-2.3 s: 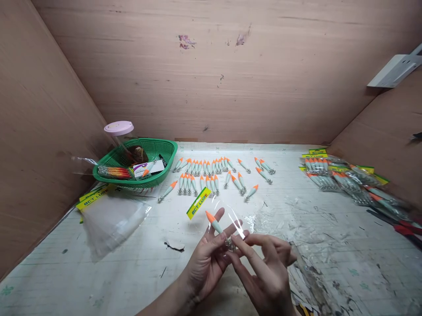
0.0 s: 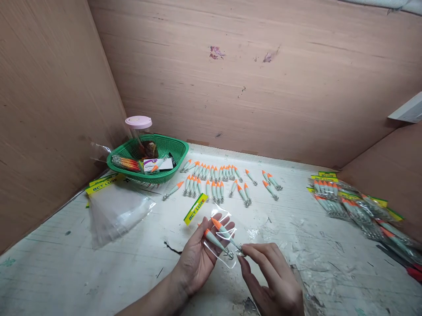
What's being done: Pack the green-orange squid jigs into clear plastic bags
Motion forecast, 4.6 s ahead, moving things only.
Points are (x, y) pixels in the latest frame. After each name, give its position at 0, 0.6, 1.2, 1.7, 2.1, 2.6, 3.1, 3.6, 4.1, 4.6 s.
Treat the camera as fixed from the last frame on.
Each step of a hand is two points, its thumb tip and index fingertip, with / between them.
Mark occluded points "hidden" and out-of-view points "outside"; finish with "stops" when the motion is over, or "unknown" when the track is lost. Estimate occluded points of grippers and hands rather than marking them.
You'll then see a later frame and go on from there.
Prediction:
green-orange squid jig: (216, 241) (214, 237) (213, 237) (209, 236) (206, 233) (204, 234) stops
green-orange squid jig: (225, 233) (227, 236) (217, 232) (213, 231) (209, 228) (208, 230) stops
green-orange squid jig: (248, 193) (248, 193) (248, 193) (248, 193) (248, 193) (252, 193) (237, 250) (216, 227) (212, 226) (212, 227)
green-orange squid jig: (242, 194) (242, 194) (242, 194) (242, 194) (242, 194) (242, 194) (242, 194) (242, 194) (244, 194) (241, 255)
left hand: (207, 216)/(220, 215) (210, 218)/(220, 219) (215, 225)/(225, 221) (211, 221)/(222, 217) (207, 217)/(217, 213) (209, 217)/(217, 214) (211, 219)/(219, 217) stops
right hand: (248, 261)/(242, 253) (245, 259)/(241, 253) (239, 258)/(231, 245) (233, 255)/(229, 250) (259, 211)/(257, 211) (255, 202)/(255, 201) (250, 272)/(238, 269) (240, 256)/(228, 249) (249, 205)/(244, 204) (264, 286)/(251, 284)

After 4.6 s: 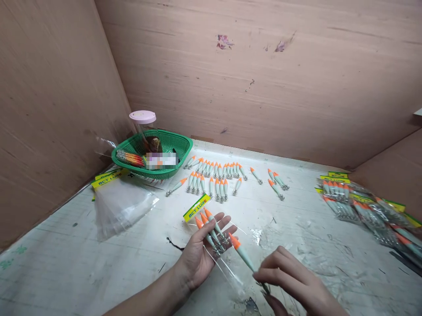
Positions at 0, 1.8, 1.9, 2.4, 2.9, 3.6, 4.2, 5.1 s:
clear plastic bag with yellow header: (213, 234) (213, 234) (215, 235) (219, 238) (219, 236) (223, 235) (225, 240) (229, 245)
green-orange squid jig: (206, 234) (209, 236) (210, 238) (212, 240) (212, 241) (217, 246) (219, 248) (221, 252)
green-orange squid jig: (211, 230) (213, 231) (215, 234) (217, 235) (218, 237) (222, 242) (225, 244) (227, 250)
green-orange squid jig: (215, 226) (217, 226) (219, 228) (221, 231) (222, 232) (227, 237) (230, 241) (232, 247)
green-orange squid jig: (245, 256) (221, 221) (222, 222) (225, 225) (226, 227) (232, 232) (235, 236) (238, 242)
green-orange squid jig: (276, 190) (266, 256) (253, 244) (245, 237) (239, 236) (243, 234) (243, 236) (245, 244)
left hand: (215, 220)/(220, 215) (215, 220)/(219, 213) (217, 222)/(220, 214) (219, 223)/(224, 217) (220, 225)/(229, 221) (228, 232)/(238, 233) (233, 239)/(243, 242) (237, 245)/(246, 249)
right hand: (269, 290)/(254, 286) (283, 283)/(272, 270) (272, 273)/(263, 262) (266, 272)/(252, 254) (267, 269)/(256, 263) (269, 262)/(257, 253) (264, 267)/(256, 258) (267, 283)/(257, 274)

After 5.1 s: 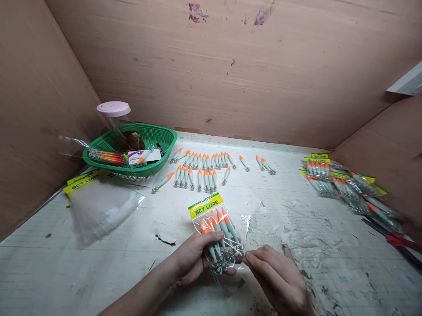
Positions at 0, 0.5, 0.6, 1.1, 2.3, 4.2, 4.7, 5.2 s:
clear plastic bag with yellow header: (217, 234) (221, 231) (221, 231) (221, 229) (222, 236) (318, 197) (336, 167) hidden
green-orange squid jig: (209, 243) (211, 231) hidden hidden (212, 236) hidden hidden hidden
green-orange squid jig: (215, 240) (216, 230) hidden hidden (217, 235) hidden hidden hidden
clear plastic bag with yellow header: hidden hidden hidden hidden hidden hidden (108, 198) (97, 203)
left hand: (225, 234)/(234, 237) (224, 241)/(209, 202) (228, 267)/(233, 221) (220, 254)/(233, 221) (197, 267)/(211, 249) unknown
right hand: (254, 266)/(244, 259) (242, 252)/(240, 262) (240, 250)/(238, 258) (242, 248)/(238, 258) (309, 244)/(299, 234) (293, 230)/(282, 223) (304, 196)/(304, 195) (258, 231)/(254, 233)

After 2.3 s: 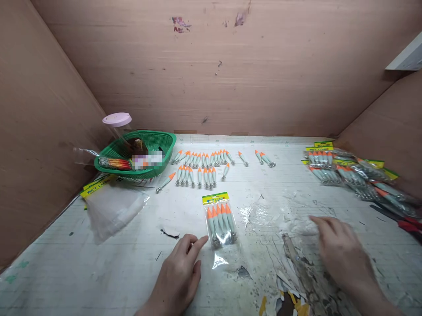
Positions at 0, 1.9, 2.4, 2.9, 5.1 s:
clear plastic bag with yellow header: (221, 226) (309, 182) (333, 152) hidden hidden
clear plastic bag with yellow header: hidden hidden (117, 196) (109, 201) (199, 192)
right hand: (307, 229)/(298, 221) (285, 215)/(279, 211) (303, 184)/(303, 183) (252, 218)/(251, 221) unknown

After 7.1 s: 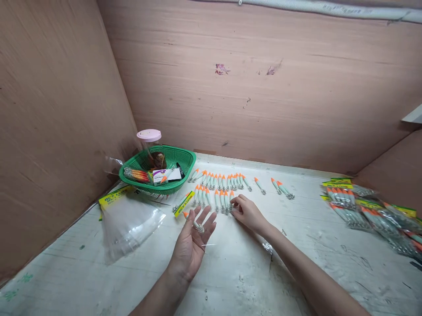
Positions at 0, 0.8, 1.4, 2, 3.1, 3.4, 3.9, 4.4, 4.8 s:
clear plastic bag with yellow header: (199, 223) (207, 227) (209, 226) (197, 225) (209, 228) (210, 229) (203, 229) (207, 229) (208, 228)
green-orange squid jig: (194, 223) (202, 228) (206, 229) (194, 225) (206, 234) (206, 233) (199, 231) (202, 233) (202, 234)
green-orange squid jig: (232, 200) (226, 257) (210, 225) (199, 222) (210, 229) (211, 229) (203, 227) (207, 229) (207, 228)
green-orange squid jig: (227, 202) (227, 202) (227, 202) (223, 200) (220, 228) (216, 223) (209, 223) (212, 225) (213, 224)
green-orange squid jig: (222, 201) (222, 201) (222, 201) (222, 201) (222, 201) (222, 201) (226, 200) (237, 249) (219, 225)
left hand: (194, 211)/(199, 208) (202, 216)/(210, 214) (211, 221)/(217, 215) (196, 212)/(200, 207) (213, 220)/(219, 217) (215, 224)/(220, 218) (208, 219)/(211, 216) (212, 222)/(216, 218) (213, 223)/(218, 220)
right hand: (229, 207)/(230, 205) (247, 284)/(236, 282) (231, 243)/(223, 241) (227, 211)/(224, 208) (241, 253)/(232, 246) (237, 249)/(227, 243) (234, 212)/(230, 211) (265, 275)/(252, 272) (242, 246)/(230, 242)

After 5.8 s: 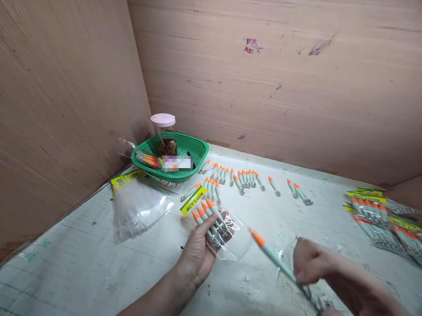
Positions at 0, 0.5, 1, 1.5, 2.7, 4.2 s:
clear plastic bag with yellow header: (212, 222) (218, 225) (221, 229) (225, 230) (239, 259) (242, 254)
green-orange squid jig: (204, 227) (210, 231) (213, 234) (216, 237) hidden hidden
green-orange squid jig: (209, 223) (216, 227) (219, 231) (222, 233) hidden hidden
green-orange squid jig: (214, 219) (220, 223) (224, 227) (227, 230) hidden hidden
green-orange squid jig: (217, 214) (228, 219) (232, 223) (237, 228) hidden hidden
green-orange squid jig: (277, 262) (243, 234) (242, 231) (246, 231) hidden hidden
left hand: (217, 216)/(217, 211) (226, 222)/(225, 219) (226, 223)/(228, 220) (234, 229)/(235, 228) (247, 297)/(263, 259) (245, 277)/(256, 252)
right hand: (307, 297)/(296, 278) (262, 257)/(256, 254) (262, 263)/(256, 266) (266, 261)/(265, 260) (262, 297)/(263, 302) (266, 283)/(262, 291)

